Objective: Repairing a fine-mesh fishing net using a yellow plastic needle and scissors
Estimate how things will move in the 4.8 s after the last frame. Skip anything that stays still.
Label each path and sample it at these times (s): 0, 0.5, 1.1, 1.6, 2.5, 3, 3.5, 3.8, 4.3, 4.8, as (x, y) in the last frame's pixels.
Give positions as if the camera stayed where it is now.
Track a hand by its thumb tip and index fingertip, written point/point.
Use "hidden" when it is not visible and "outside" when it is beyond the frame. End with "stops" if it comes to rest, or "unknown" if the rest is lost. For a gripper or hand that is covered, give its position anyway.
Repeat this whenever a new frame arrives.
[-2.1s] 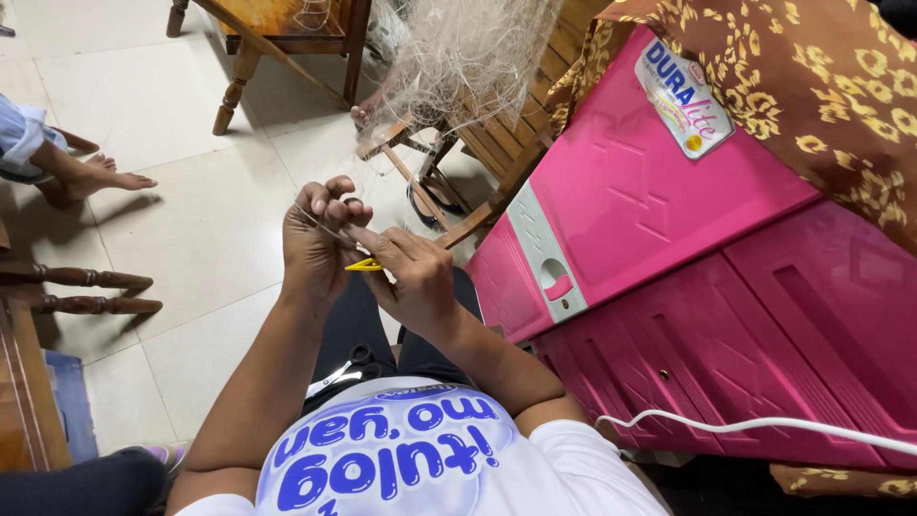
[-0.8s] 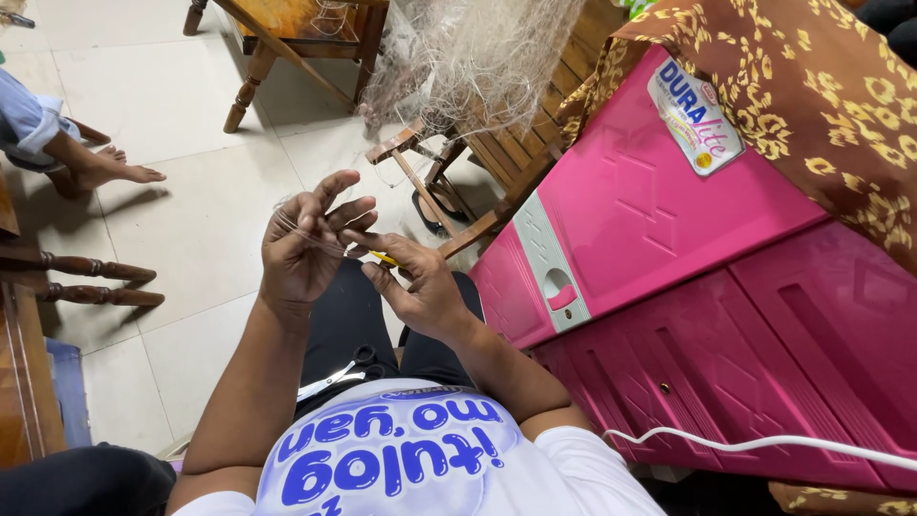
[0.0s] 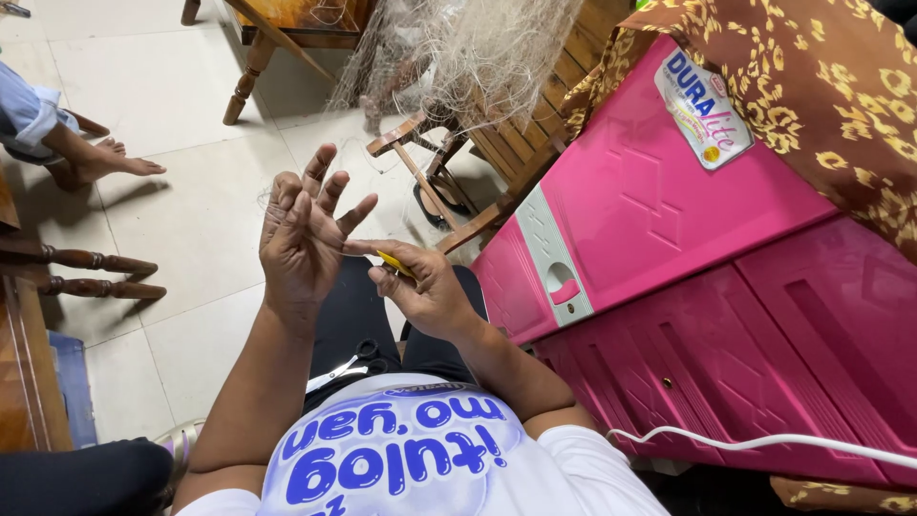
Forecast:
yellow plastic netting needle: (396, 264) (393, 256) (404, 173) (431, 144) (412, 148) (299, 287) (257, 378) (244, 397) (244, 403) (323, 340)
translucent fine-mesh fishing net: (458, 60) (457, 58) (464, 40) (461, 51) (465, 54) (455, 55) (462, 58) stops
left hand: (307, 195)/(291, 210) (297, 195)/(281, 208) (286, 193)/(274, 211) (289, 198)/(279, 213) (291, 213)/(277, 213) (315, 212)/(275, 209) (339, 205)/(287, 195) (360, 207)/(288, 193) (362, 194)/(300, 177) (352, 177)/(297, 174)
right hand: (370, 266)/(352, 241) (366, 262)/(349, 234) (433, 178)/(403, 143) (401, 137)/(389, 144) (391, 164)/(372, 176) (272, 342)/(263, 336) (231, 441)/(231, 444) (230, 473)/(221, 476) (234, 467)/(221, 483) (291, 376)/(278, 373)

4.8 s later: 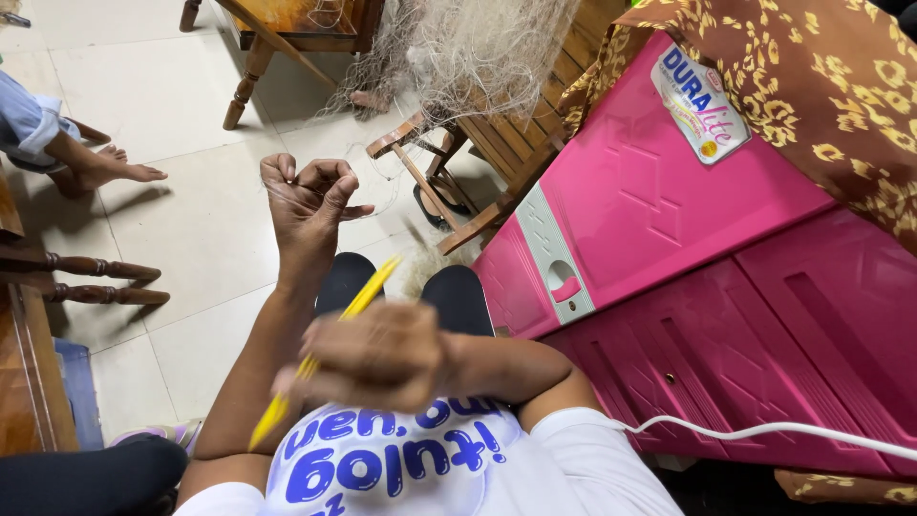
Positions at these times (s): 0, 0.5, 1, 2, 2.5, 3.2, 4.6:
yellow plastic netting needle: (327, 344) (407, 181) (398, 186) (440, 247) (357, 302) (345, 300) (457, 311)
translucent fine-mesh fishing net: (461, 57) (462, 63) (463, 63) (465, 64) (475, 68) (472, 71) (489, 67)
left hand: (353, 180)/(298, 178) (349, 178)/(305, 174) (346, 179)/(308, 177) (346, 175)/(314, 186) (356, 190)/(320, 201) (365, 193)/(315, 195) (342, 165)/(357, 185)
right hand: (296, 380)/(283, 377) (407, 180)/(404, 176) (399, 184)/(396, 181) (417, 244)/(433, 198) (304, 305)/(277, 269) (288, 305)/(263, 272) (409, 316)/(386, 304)

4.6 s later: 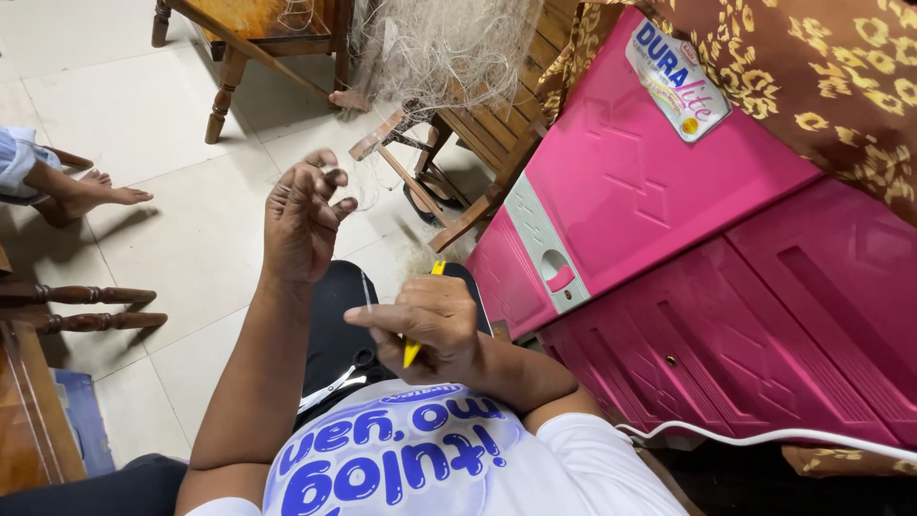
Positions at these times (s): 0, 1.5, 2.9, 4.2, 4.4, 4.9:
yellow plastic netting needle: (423, 315) (392, 324) (389, 325) (421, 166) (407, 171) (394, 170)
translucent fine-mesh fishing net: (447, 54) (451, 53) (443, 32) (452, 38) stops
left hand: (304, 171)/(323, 190) (371, 203)/(380, 204) (349, 196)/(294, 200) (339, 171)/(315, 179) (344, 172)/(320, 179) (354, 174)/(331, 180)
right hand: (373, 325)/(346, 315) (343, 345)/(310, 337) (332, 345)/(294, 333) (399, 154)/(399, 148) (376, 160)/(384, 153) (375, 159)/(379, 155)

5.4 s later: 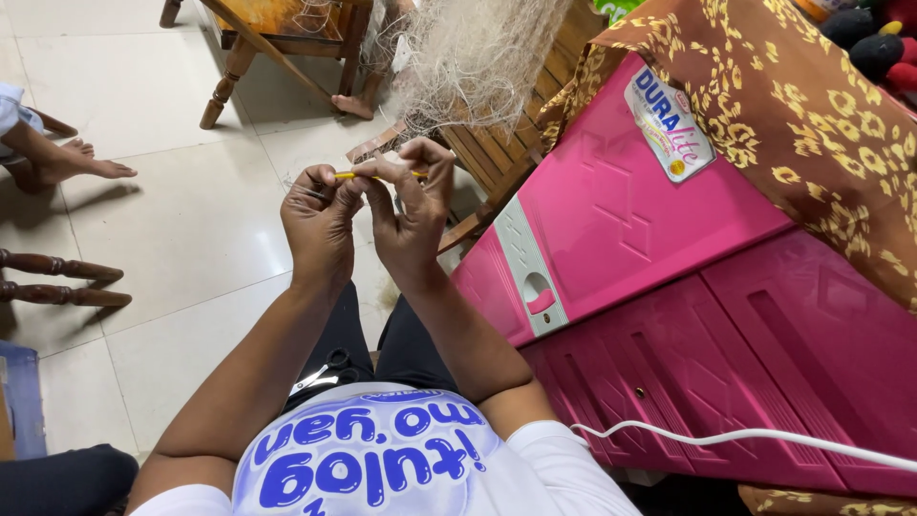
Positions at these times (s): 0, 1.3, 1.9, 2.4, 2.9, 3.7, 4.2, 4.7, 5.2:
yellow plastic netting needle: (384, 175) (429, 297) (464, 281) (482, 274) (468, 259) (394, 205) (371, 204) (406, 194) (361, 214)
translucent fine-mesh fishing net: (476, 63) (472, 68) (454, 61) (436, 64) (434, 75) (457, 85) (457, 89) stops
left hand: (362, 174)/(337, 181) (338, 176)/(318, 186) (289, 182)/(269, 198) (278, 189)/(255, 201) (275, 200)/(271, 205) (303, 219)/(293, 219) (307, 229)/(296, 222) (317, 235)/(295, 221) (327, 241)/(303, 222)
right hand: (358, 176)/(360, 165) (365, 319)/(345, 315) (416, 273)/(403, 273) (439, 263)/(429, 266) (446, 244)/(436, 242) (421, 215)/(399, 196) (395, 201)/(374, 200) (399, 201)/(378, 203) (356, 220)/(338, 214)

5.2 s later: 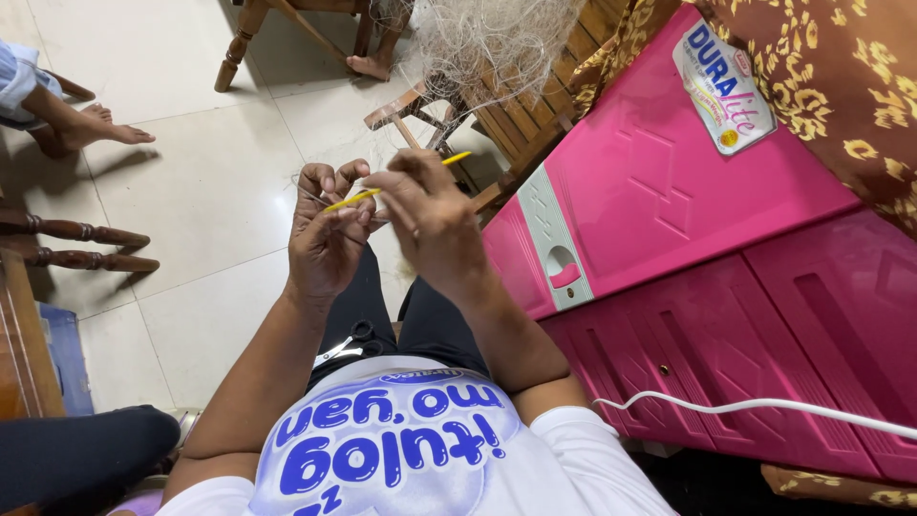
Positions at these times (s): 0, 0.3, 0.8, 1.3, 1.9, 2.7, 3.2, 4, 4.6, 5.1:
yellow plastic netting needle: (390, 183) (300, 229) (206, 358) (198, 369) (215, 367) (215, 377) (397, 123) (392, 152) (387, 148) (346, 223)
translucent fine-mesh fishing net: (494, 49) (494, 44) (498, 41) (496, 36) (500, 38) (502, 39) (495, 31) (501, 32) (504, 35) (503, 26)
left hand: (353, 210)/(328, 190) (340, 206)/(320, 183) (340, 184)/(314, 173) (354, 172)/(316, 165) (358, 173)/(321, 170) (363, 173)/(323, 173) (338, 157)/(306, 165) (351, 162)/(320, 166) (365, 157)/(341, 167) (365, 163)/(335, 166)
right hand: (384, 190)/(366, 183) (279, 230)/(278, 227) (173, 450)/(147, 455) (161, 447)/(137, 485) (189, 403)/(153, 438) (205, 401)/(146, 421) (398, 128)/(385, 109) (403, 153)/(397, 147) (366, 173)/(386, 147) (341, 254)/(337, 245)

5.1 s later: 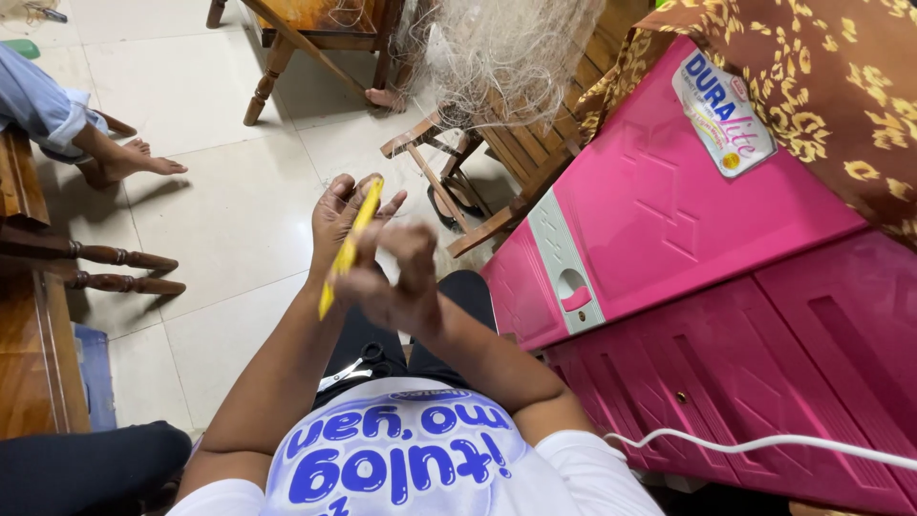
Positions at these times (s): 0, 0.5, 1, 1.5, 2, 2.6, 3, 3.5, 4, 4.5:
yellow plastic netting needle: (351, 244) (398, 282) (413, 312) (419, 315) (415, 293) (454, 173) (443, 175) (405, 189) (407, 299) (405, 308)
translucent fine-mesh fishing net: (502, 60) (490, 63) (490, 76) (487, 80) (492, 77) (496, 81) (493, 80) (494, 77) (489, 78) (484, 69)
left hand: (373, 189)/(345, 191) (364, 184)/(331, 190) (347, 193)/(323, 196) (388, 208)/(333, 202) (383, 198)/(337, 204) (358, 183)/(338, 192) (362, 185)/(343, 195) (365, 189)/(342, 196) (350, 179)/(324, 191) (339, 178)/(307, 181)
right hand: (345, 273)/(342, 264) (374, 282)/(381, 242) (382, 303)/(367, 289) (390, 300)/(373, 282) (376, 291)/(357, 269) (416, 167)/(410, 148) (406, 171)/(405, 154) (383, 197)/(378, 179) (405, 305)/(400, 297) (374, 291)/(364, 284)

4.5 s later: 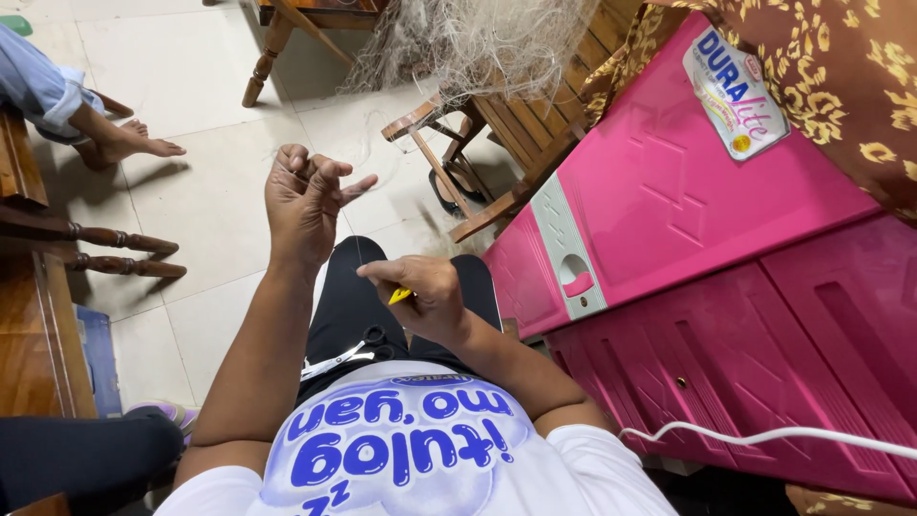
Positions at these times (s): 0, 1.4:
yellow plastic netting needle: (401, 295) (380, 179)
left hand: (333, 161)/(300, 164) (340, 185)/(310, 183)
right hand: (369, 278)/(359, 271) (394, 183)/(380, 176)

